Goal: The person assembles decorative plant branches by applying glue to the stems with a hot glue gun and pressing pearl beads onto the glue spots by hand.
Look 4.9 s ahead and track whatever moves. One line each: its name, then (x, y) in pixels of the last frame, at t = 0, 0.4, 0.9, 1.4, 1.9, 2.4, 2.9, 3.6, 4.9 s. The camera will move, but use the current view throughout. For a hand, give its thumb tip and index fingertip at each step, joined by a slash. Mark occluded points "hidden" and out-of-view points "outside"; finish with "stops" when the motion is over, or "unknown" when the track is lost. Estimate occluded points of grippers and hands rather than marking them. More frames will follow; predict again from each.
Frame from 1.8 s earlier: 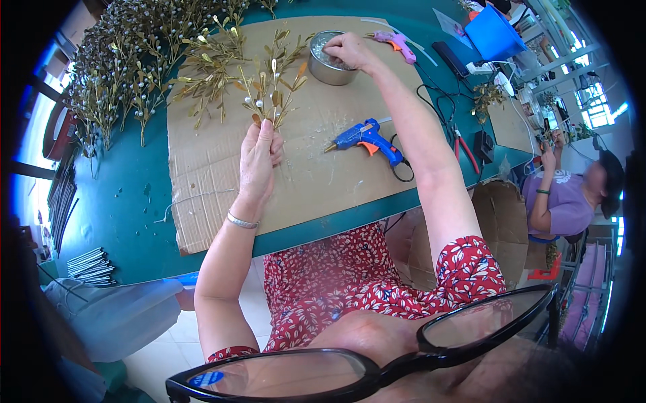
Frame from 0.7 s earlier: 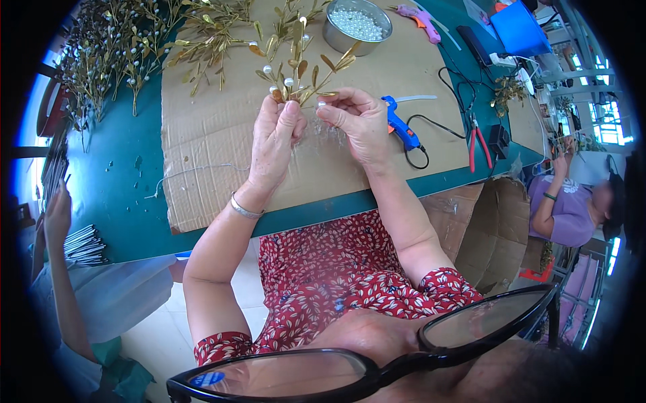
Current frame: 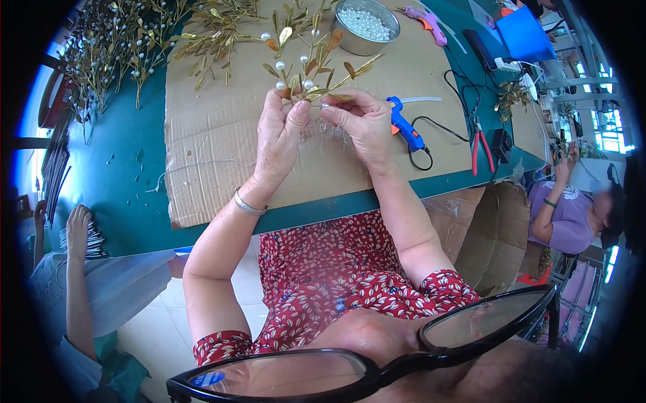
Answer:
gold leafy branch with pearls: (306, 71) (309, 69) (265, 47) (250, 44) (259, 45) (268, 46) (277, 30) (254, 51) (271, 46)
round metal tin of pearls: (364, 26) (364, 26) (364, 26) (405, 16) (262, 34) (147, 114) (106, 146) (48, 160) (381, 36)
left hand: (301, 100)/(302, 94) (307, 100)/(303, 92) (263, 82)/(268, 95) (254, 74)/(262, 85) (274, 68)/(280, 63) (279, 64)/(281, 77) (289, 77)/(286, 63) (276, 67)/(281, 81) (273, 75)/(278, 89)
right hand: (324, 113)/(326, 97) (322, 111)/(324, 95) (393, 26)/(399, 33) (425, 10)/outside (248, 6)/(225, 9) (138, 94)/(135, 96) (111, 131)/(109, 98) (47, 129)/(37, 139) (413, 1)/outside

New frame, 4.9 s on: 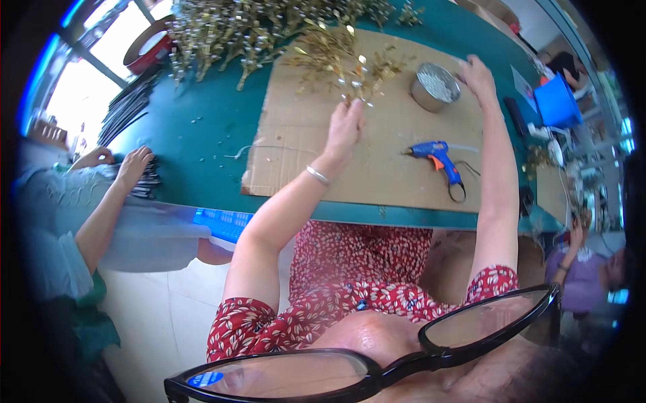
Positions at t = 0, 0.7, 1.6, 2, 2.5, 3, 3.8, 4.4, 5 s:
gold leafy branch with pearls: (357, 79) (363, 79) (394, 111) (397, 115) stops
blue hot glue gun: (434, 154) (434, 154) (448, 160) stops
left hand: (355, 100)/(355, 112) (359, 100)/(363, 113) (378, 124)/(387, 127) (383, 127)/(388, 132) stops
right hand: (460, 64)/(467, 57) (447, 159)/(449, 160) (448, 181)/(434, 176) (446, 179)/(433, 176) (446, 180)/(433, 177) (447, 181)/(434, 178) (443, 183)/(434, 183) stops

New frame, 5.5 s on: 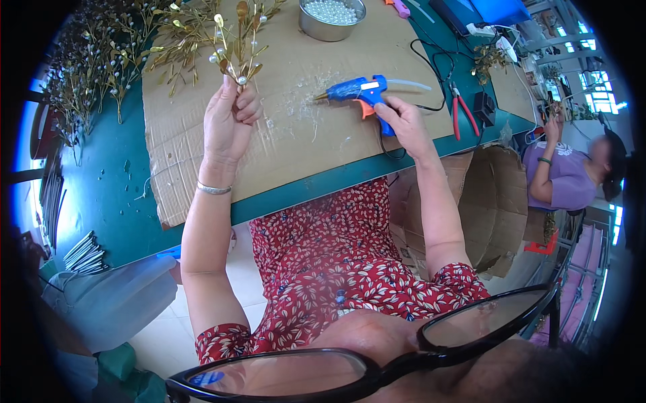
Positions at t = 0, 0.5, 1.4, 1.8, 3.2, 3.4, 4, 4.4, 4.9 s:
gold leafy branch with pearls: (238, 48) (243, 51) (259, 56) (277, 59) (300, 70) stops
white pearl bead: hidden hidden (348, 17) (340, 72) (323, 89) (324, 90) stops
left hand: (225, 77)/(241, 88) (233, 80)/(248, 88) (249, 83)/(261, 95) (260, 86)/(274, 97) (279, 94)/(296, 91) (283, 96)/(299, 90) (282, 96)/(298, 89) (282, 97)/(295, 88) (287, 97)/(293, 87)
right hand: (378, 104)/(374, 107) (331, 13)/(332, 7) (358, 10)/(341, 15) (348, 76)/(337, 64) (321, 96)/(325, 84) (323, 97)/(325, 84) (326, 99)/(327, 79) (327, 98)/(327, 86) (326, 99)/(328, 85)

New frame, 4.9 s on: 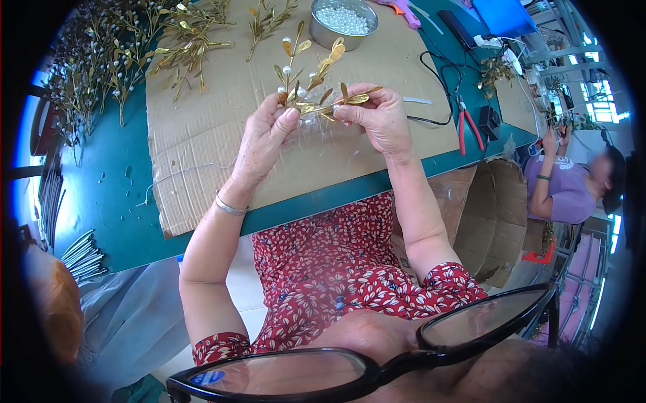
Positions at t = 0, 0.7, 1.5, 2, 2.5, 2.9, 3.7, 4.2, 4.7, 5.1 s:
gold leafy branch with pearls: (311, 81) (288, 66) (273, 55) (279, 64) (287, 68) (296, 74) (297, 77) (299, 76) (259, 65) (251, 54)
blue hot glue gun: (346, 118) (346, 118) (459, 103) (433, 130) (416, 121) (423, 121) (422, 121) (421, 121) (429, 114) (369, 112)
left hand: (296, 108)/(302, 97) (280, 93)/(281, 82) (265, 86)/(270, 79) (268, 91)/(278, 93) (279, 97)/(283, 92) (287, 102)/(287, 90) (288, 103)/(286, 86) (289, 104)/(285, 85) (254, 91)/(264, 87) (242, 82)/(252, 88)
right hand: (336, 112)/(338, 97) (392, 98)/(397, 91) (442, 103)/(454, 87) (408, 150)/(395, 131) (397, 147)/(382, 131) (403, 143)/(386, 137) unknown

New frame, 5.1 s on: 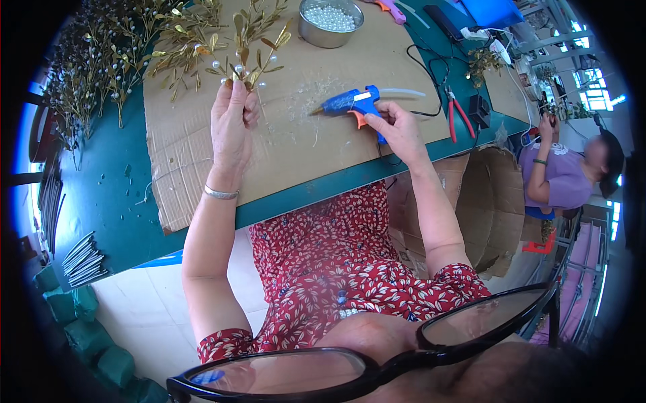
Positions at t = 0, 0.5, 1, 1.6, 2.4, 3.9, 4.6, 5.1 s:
gold leafy branch with pearls: (245, 55) (257, 61) (260, 61) (260, 61) (269, 64) (296, 78) stops
white pearl bead: hidden hidden hidden hidden (341, 48) (332, 83) stops
left hand: (237, 82)/(247, 87) (250, 88)/(259, 88) (257, 88)/(264, 88) (255, 87)/(265, 87) (264, 92)/(270, 91) (286, 103)/(278, 86) stops
right hand: (369, 115)/(371, 110) (329, 20)/(330, 17) (323, 24)/(320, 19) (321, 27)/(318, 23) (349, 48)/(336, 39) (331, 95)/(331, 75) (335, 91)/(334, 79) (333, 90)/(332, 79)

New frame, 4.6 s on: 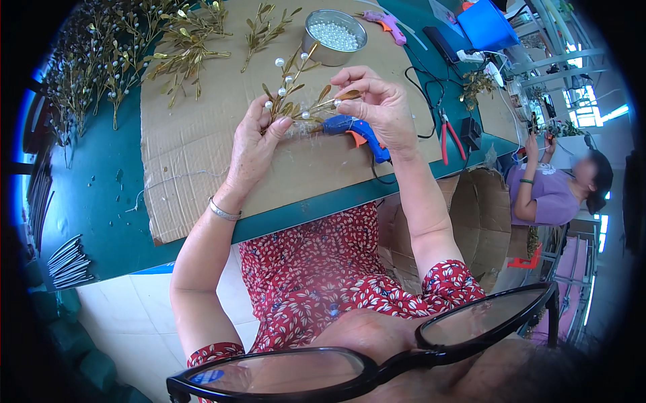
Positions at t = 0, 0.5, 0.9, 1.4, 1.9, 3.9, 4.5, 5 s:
gold leafy branch with pearls: (300, 93) (299, 93) (297, 94) (290, 86) (281, 76) (229, 77) (222, 82) (232, 83)
white pearl bead: (337, 103) (336, 102) (333, 103) (320, 91) (305, 71) (274, 46) (265, 50) (280, 57)
left hand: (287, 117)/(278, 95) (286, 116)/(276, 96) (284, 118)/(275, 98) (281, 113)/(274, 98) (274, 101)/(276, 97) (228, 103)/(263, 89) (224, 115)/(256, 91) (230, 113)/(265, 95)
right hand: (340, 110)/(340, 97) (338, 109)/(338, 97) (335, 109)/(333, 98) (329, 106)/(327, 88) (331, 116)/(333, 107) (405, 131)/(395, 139) (405, 131)/(394, 136) (403, 121)/(399, 117)

